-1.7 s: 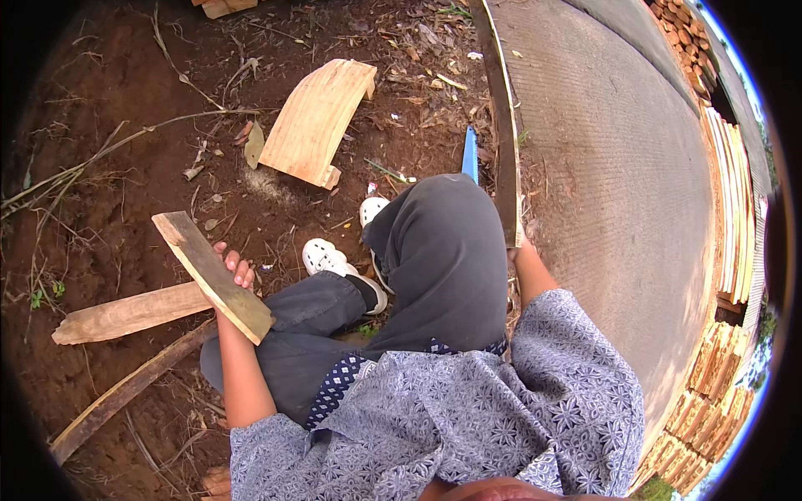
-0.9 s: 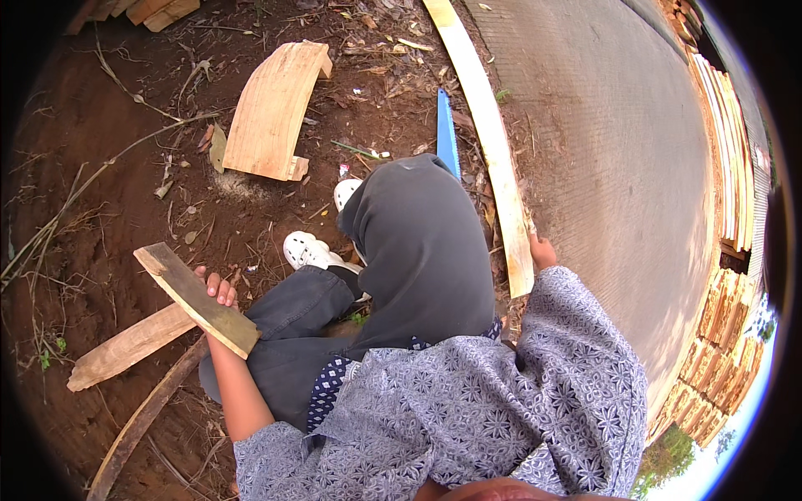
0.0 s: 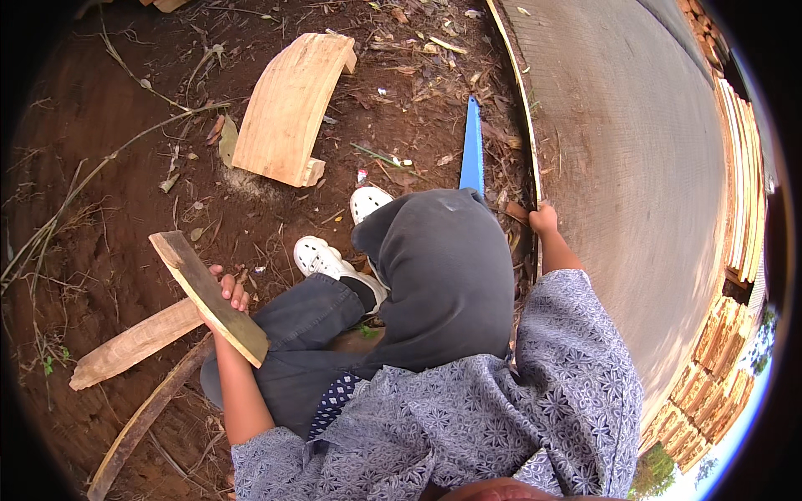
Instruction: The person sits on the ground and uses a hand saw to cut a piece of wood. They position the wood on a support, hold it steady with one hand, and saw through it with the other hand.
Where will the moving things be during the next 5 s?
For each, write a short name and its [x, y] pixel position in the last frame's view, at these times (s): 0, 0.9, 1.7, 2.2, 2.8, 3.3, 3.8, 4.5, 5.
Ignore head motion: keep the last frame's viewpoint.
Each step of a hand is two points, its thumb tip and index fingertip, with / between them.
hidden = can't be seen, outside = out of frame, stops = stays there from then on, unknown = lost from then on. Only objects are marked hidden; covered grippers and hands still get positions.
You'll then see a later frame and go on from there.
short wooden board: [208, 297] [206, 289] [83, 389] [107, 469] [157, 490] [157, 437] [183, 373] [190, 399] [190, 406]
long wooden plank: [525, 106] [517, 76] hidden [103, 126] [172, 227] [192, 207] [254, 203] [263, 203] [261, 203]
left hand: [199, 285]/[218, 265] [185, 280]/[207, 269] [76, 426]/[45, 375] outside/[92, 479] outside/[133, 489] [141, 458]/[132, 426] [164, 381]/[173, 367] [174, 432]/[164, 382] [171, 433]/[162, 385]
right hand: [534, 213]/[535, 206] [533, 165]/[539, 170] outside [236, 198]/[169, 199] [313, 173]/[238, 200] [367, 87]/[332, 82] [354, 156]/[312, 107] [249, 345]/[208, 302] [255, 347]/[210, 297]

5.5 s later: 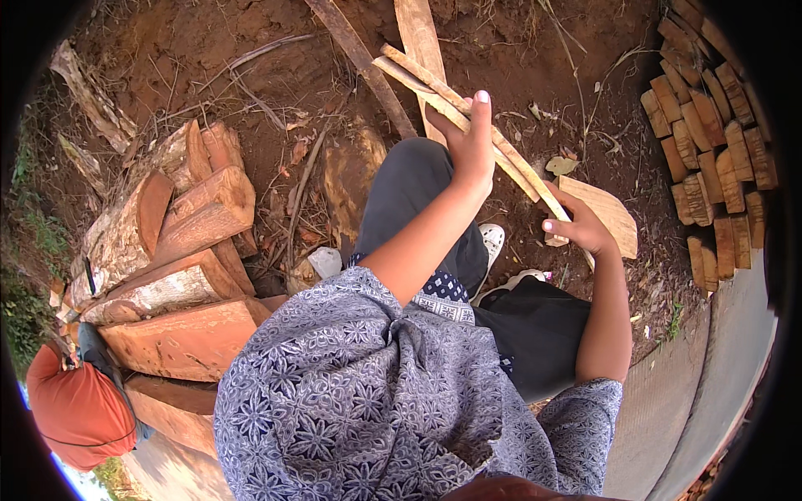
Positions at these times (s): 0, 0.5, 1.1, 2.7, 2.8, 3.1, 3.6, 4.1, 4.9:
short wooden board: [459, 120] [455, 120] [453, 121] [463, 132] [461, 133] [462, 133] [462, 125] [469, 117] [521, 170]
long wooden plank: [545, 194] [561, 208] [547, 192] [546, 190] [546, 189] [552, 192] [551, 188] [558, 190] [589, 241]
left hand: [478, 97]/[443, 96] [481, 96]/[432, 101] [474, 91]/[427, 107] [412, 59]/[404, 60] [412, 59]/[405, 60] [401, 51]/[398, 57] [405, 40]/[398, 49] [409, 29]/[403, 42] [502, 118]/[472, 134]
right hand: [544, 229]/[543, 187] [533, 231]/[544, 177] [515, 190]/[534, 177] [518, 199]/[543, 189] [518, 199]/[543, 190] [514, 194]/[539, 179] [522, 183]/[541, 178] [525, 177]/[541, 169] [564, 198]/[568, 205]

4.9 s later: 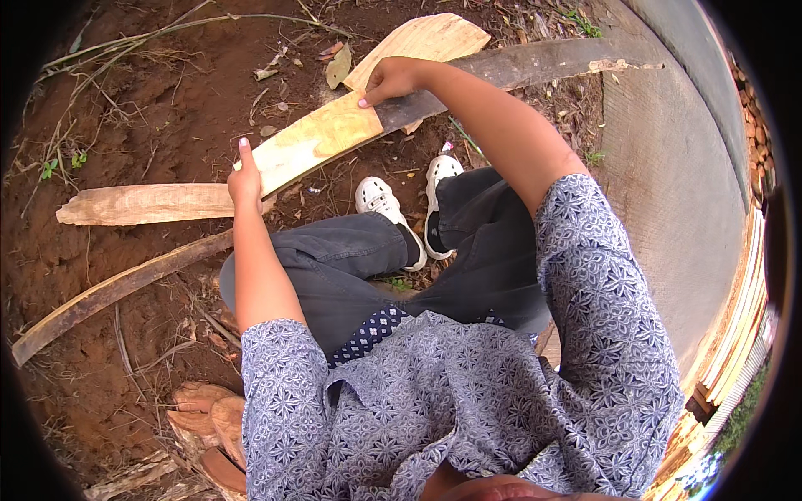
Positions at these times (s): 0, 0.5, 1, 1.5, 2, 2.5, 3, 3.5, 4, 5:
short wooden board: [308, 142] [289, 166] [298, 168] [310, 154] [313, 148] [302, 156] [300, 156] [296, 171] [300, 167] [304, 163]
long wooden plank: [432, 94] [379, 82] [368, 84] [370, 91] [381, 82] [367, 92] [384, 81] [362, 96] [348, 99] [348, 99]
left hand: [243, 139]/[254, 171] [236, 180]/[246, 208] [256, 187]/[262, 210] [259, 179]/[268, 198] [266, 170]/[277, 188] [259, 181]/[265, 202] [254, 185]/[260, 203] [261, 180]/[258, 205] [323, 181]/[286, 142] [326, 172]/[298, 144]
right hand: [360, 110]/[376, 100] [317, 125]/[322, 113] [344, 131]/[346, 113] [406, 58]/[408, 49] [604, 231]/[597, 228] [582, 107]/[577, 107] [332, 126]/[322, 103] [337, 162]/[303, 131] [341, 152]/[307, 126] [346, 145]/[309, 123]

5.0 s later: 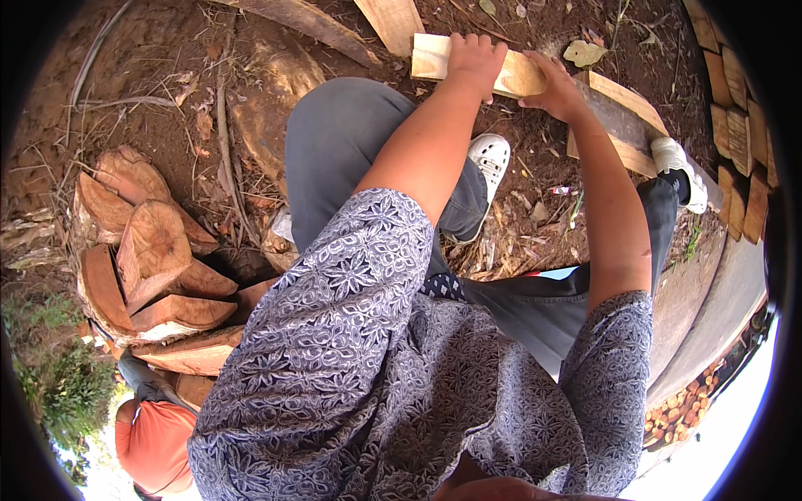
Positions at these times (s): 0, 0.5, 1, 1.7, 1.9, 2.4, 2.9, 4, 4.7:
short wooden board: [479, 65] [476, 64] [482, 65] [483, 63] [483, 63] [480, 66] [486, 55] [474, 44] [485, 54]
left hand: [486, 95]/[497, 50] [486, 90]/[497, 46] [498, 95]/[504, 47] [496, 94]/[504, 47] [495, 95]/[504, 48] [491, 95]/[498, 48] [476, 85]/[485, 38] [464, 76]/[473, 22] [481, 84]/[513, 42]
right hand: [525, 102]/[525, 51] [524, 101]/[526, 49] [528, 101]/[530, 50] [528, 100]/[530, 49] [527, 100]/[530, 49] [531, 84]/[548, 52] [663, 314]/[663, 299] [516, 291]/[518, 289] [516, 300]/[514, 299]

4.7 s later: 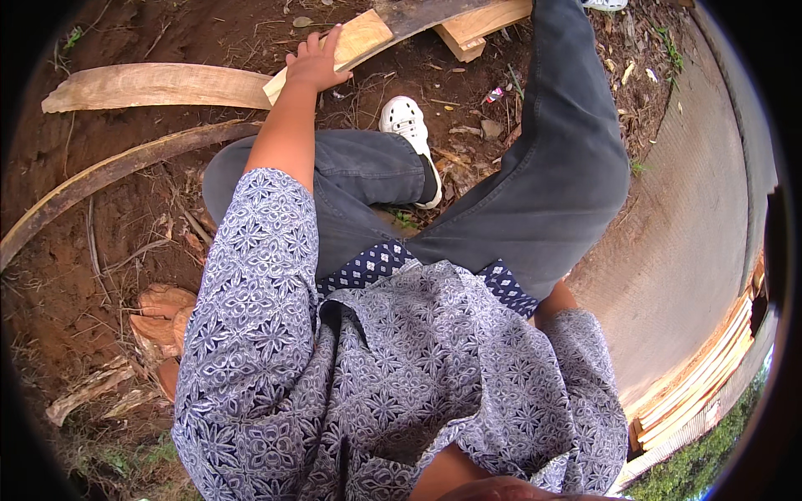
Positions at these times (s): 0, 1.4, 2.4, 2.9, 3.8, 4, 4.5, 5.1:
red-handled hand saw: hidden [732, 156] [401, 37] [413, 38] [407, 35] [401, 39] [404, 42] [402, 28]
right hand: [546, 227]/[546, 227] [722, 242]/[708, 229] [448, 72]/[456, 69] [471, 97]/[476, 71] [424, 107]/[433, 85] [419, 104]/[428, 85] [426, 108]/[442, 108] [434, 71]/[435, 87]

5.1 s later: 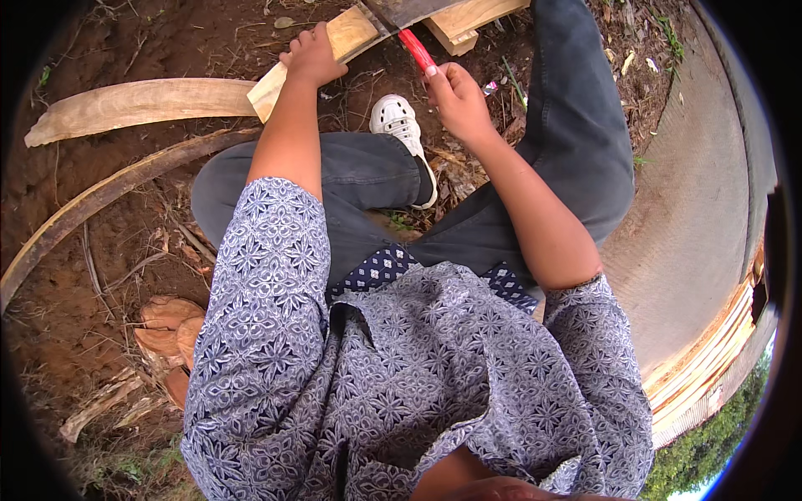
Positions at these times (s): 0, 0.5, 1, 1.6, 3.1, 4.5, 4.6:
short wooden board: [313, 59] [311, 57] [312, 60] [315, 62] [311, 53] [258, 55] [258, 63]
red-handled hand saw: [391, 25] [380, 31] [414, 61] [415, 53] [399, 46] [411, 43] [411, 43]
left hand: [341, 68]/[321, 23] [335, 69]/[317, 23] [337, 69]/[319, 24] [341, 67]/[322, 24] [355, 54]/[323, 17] [293, 38]/[242, 39] [293, 37]/[244, 35]
right hand: [427, 69]/[428, 84] [405, 76]/[415, 91] [474, 123]/[478, 146] [467, 93]/[464, 117] [438, 105]/[449, 60] [461, 98]/[466, 64] [462, 100]/[466, 64]

